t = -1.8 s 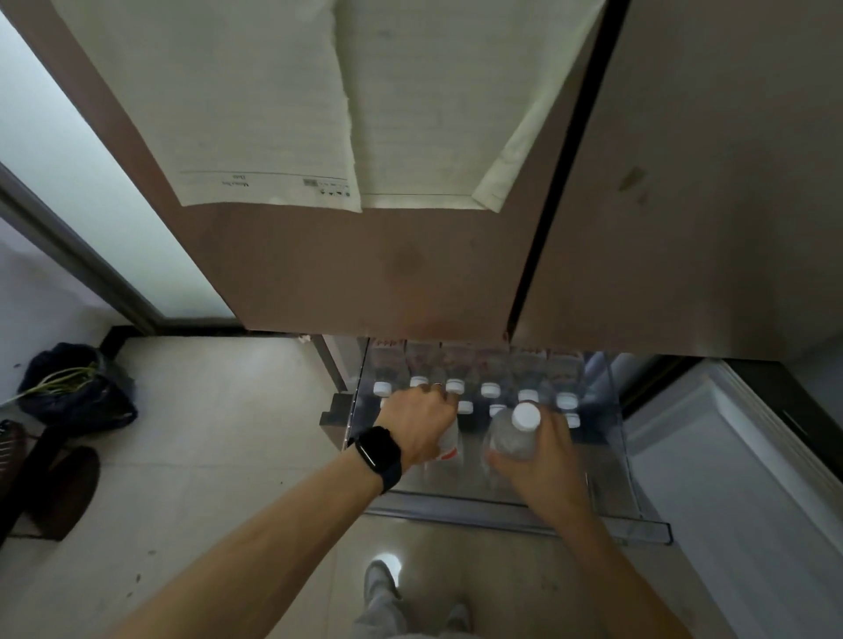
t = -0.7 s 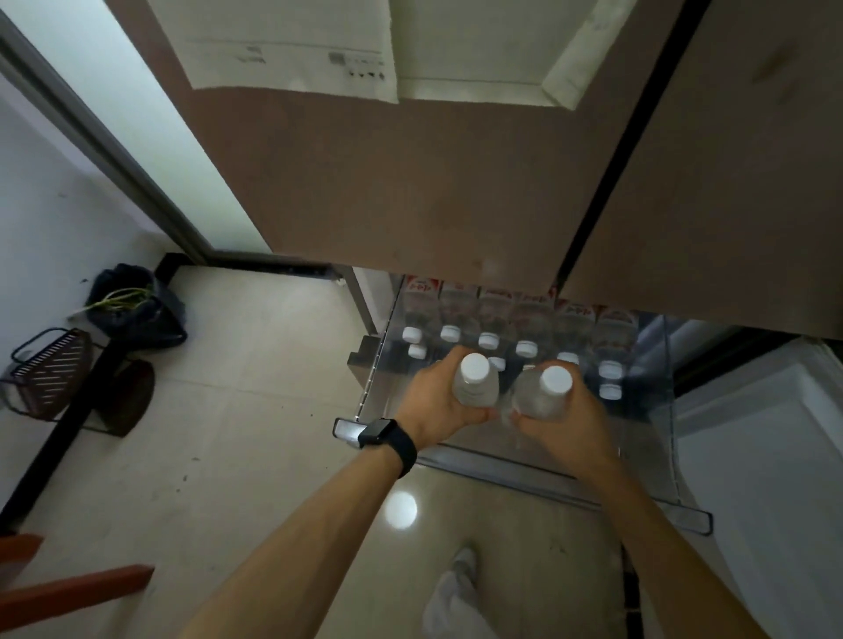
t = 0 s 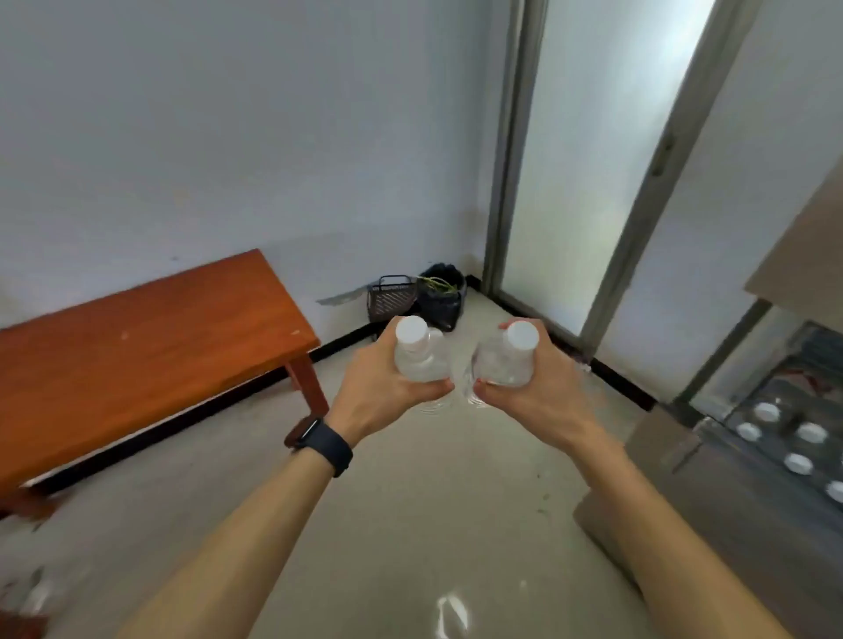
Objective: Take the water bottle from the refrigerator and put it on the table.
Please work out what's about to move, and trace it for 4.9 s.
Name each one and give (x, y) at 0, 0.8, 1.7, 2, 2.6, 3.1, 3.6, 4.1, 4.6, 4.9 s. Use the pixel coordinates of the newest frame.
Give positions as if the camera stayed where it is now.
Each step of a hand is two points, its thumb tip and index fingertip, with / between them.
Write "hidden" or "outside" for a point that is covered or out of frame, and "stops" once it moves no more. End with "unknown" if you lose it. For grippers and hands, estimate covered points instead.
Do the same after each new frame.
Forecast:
clear water bottle with white cap and red label: (423, 360) outside outside outside outside outside outside outside outside outside
clear water bottle with white cap and red label: (502, 362) outside outside outside outside outside outside outside outside outside
left hand: (456, 385)/(429, 336) outside outside outside outside outside outside outside outside outside
right hand: (476, 389)/(502, 337) outside outside outside outside outside outside outside outside outside

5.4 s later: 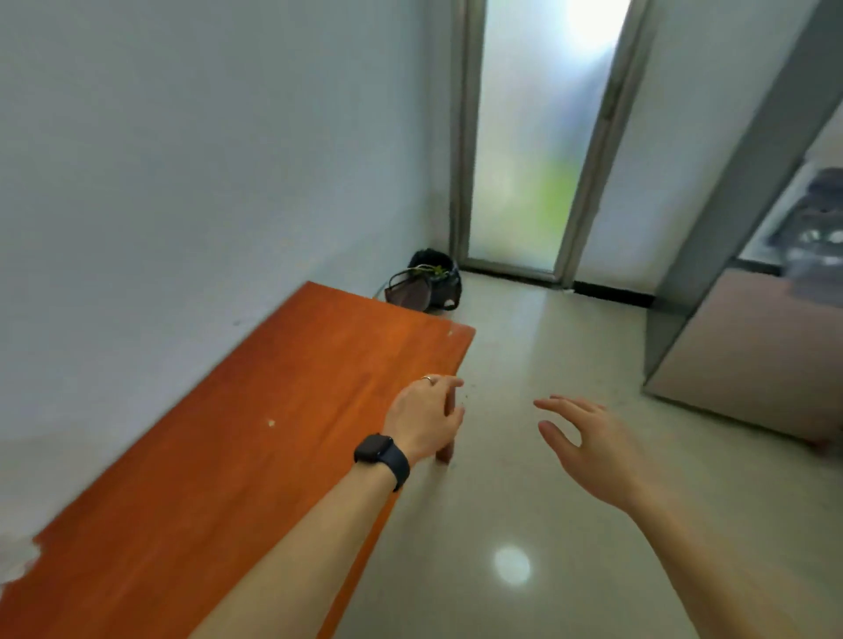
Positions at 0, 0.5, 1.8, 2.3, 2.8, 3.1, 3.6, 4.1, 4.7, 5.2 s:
left hand: (462, 402)/(461, 377) (763, 312)/(765, 289) outside outside outside outside outside outside outside outside
right hand: (541, 420)/(534, 399) outside outside outside outside outside outside outside outside outside

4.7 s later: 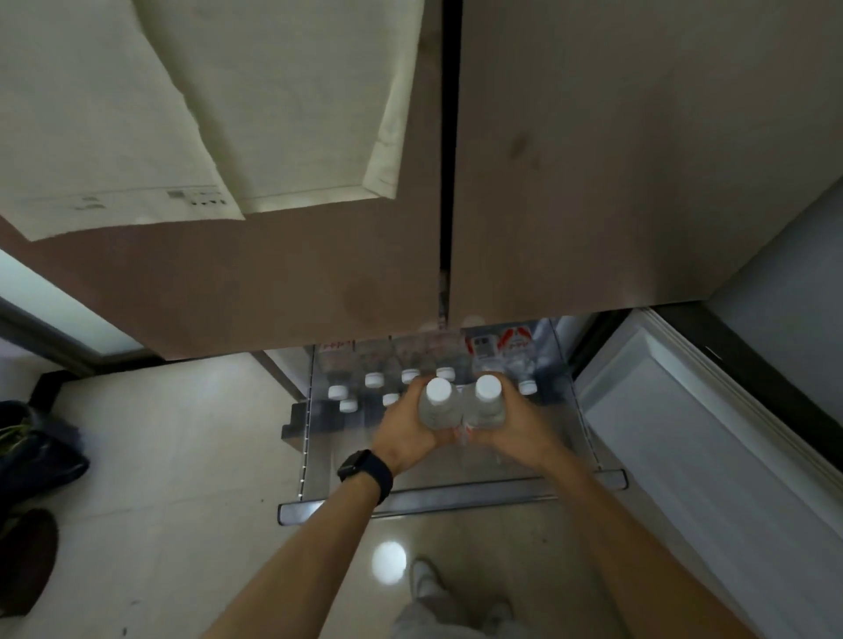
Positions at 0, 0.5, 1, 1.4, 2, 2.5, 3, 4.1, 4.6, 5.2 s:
clear water bottle with white cap and red label: (440, 406) (422, 403) outside hidden hidden hidden hidden hidden hidden hidden
clear water bottle with white cap and red label: (483, 406) (487, 404) outside hidden hidden hidden hidden hidden hidden hidden
left hand: (464, 434)/(444, 387) (448, 431)/(426, 381) outside unknown
right hand: (460, 434)/(470, 380) (464, 436)/(477, 386) outside unknown

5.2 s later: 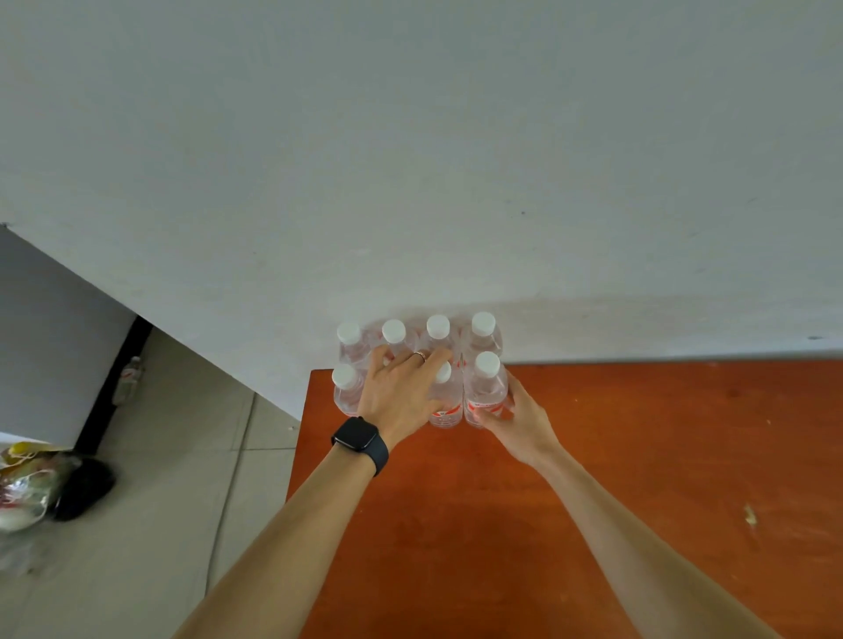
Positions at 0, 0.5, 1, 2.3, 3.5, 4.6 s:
left hand: (442, 390)/(444, 355) (459, 398)/(461, 366) outside unknown
right hand: (467, 407)/(489, 364) (509, 447)/(535, 401) outside unknown

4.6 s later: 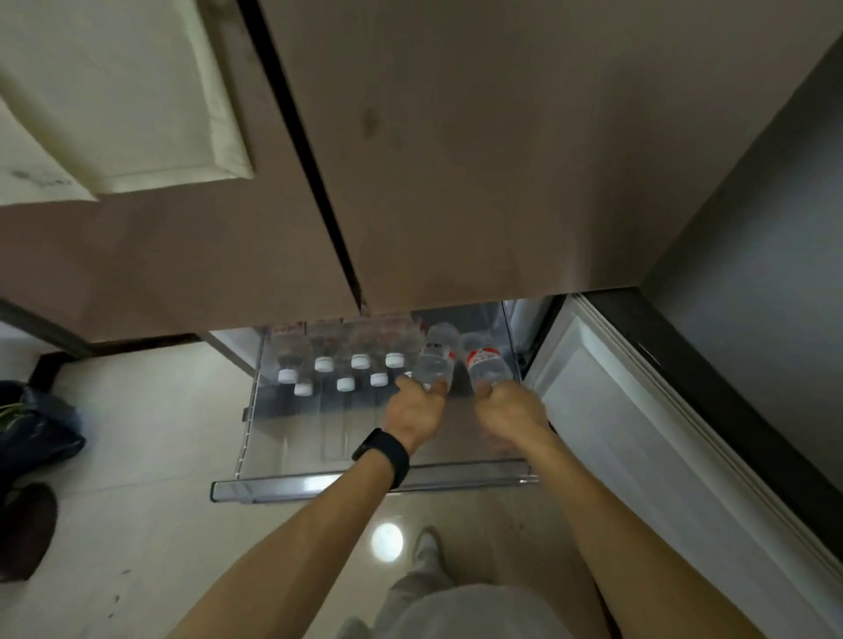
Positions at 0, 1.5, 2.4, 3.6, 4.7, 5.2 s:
clear water bottle with white cap and red label: (435, 361) (401, 390) (287, 466) hidden hidden hidden
clear water bottle with white cap and red label: (486, 365) (449, 396) (418, 475) hidden hidden hidden
left hand: (443, 373)/(423, 387) (422, 422)/(403, 355) (331, 482)/(279, 423) unknown
right hand: (482, 387)/(491, 403) (425, 428)/(447, 358) (389, 523)/(414, 436) unknown

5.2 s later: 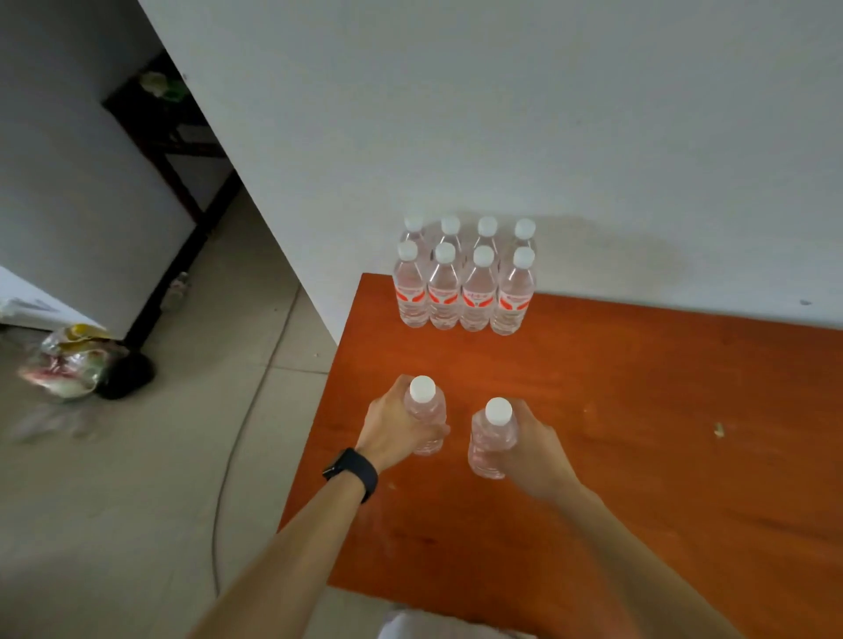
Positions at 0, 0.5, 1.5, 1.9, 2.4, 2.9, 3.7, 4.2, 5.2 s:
clear water bottle with white cap and red label: (425, 415) (409, 310) (404, 316) (408, 319) (408, 318) (406, 316) (406, 316) hidden hidden
clear water bottle with white cap and red label: (491, 437) (447, 313) (447, 324) (449, 323) (445, 320) (443, 319) (443, 319) hidden hidden
left hand: (452, 422)/(427, 387) (426, 333)/(417, 297) (422, 334)/(404, 309) (419, 337)/(409, 314) (418, 337)/(410, 318) (408, 353)/(394, 315) (702, 531)/(709, 504) unknown
right hand: (477, 450)/(496, 408) (431, 332)/(448, 300) (419, 340)/(467, 315) (426, 342)/(461, 324) (425, 341)/(448, 312) (438, 356)/(461, 322) outside unknown

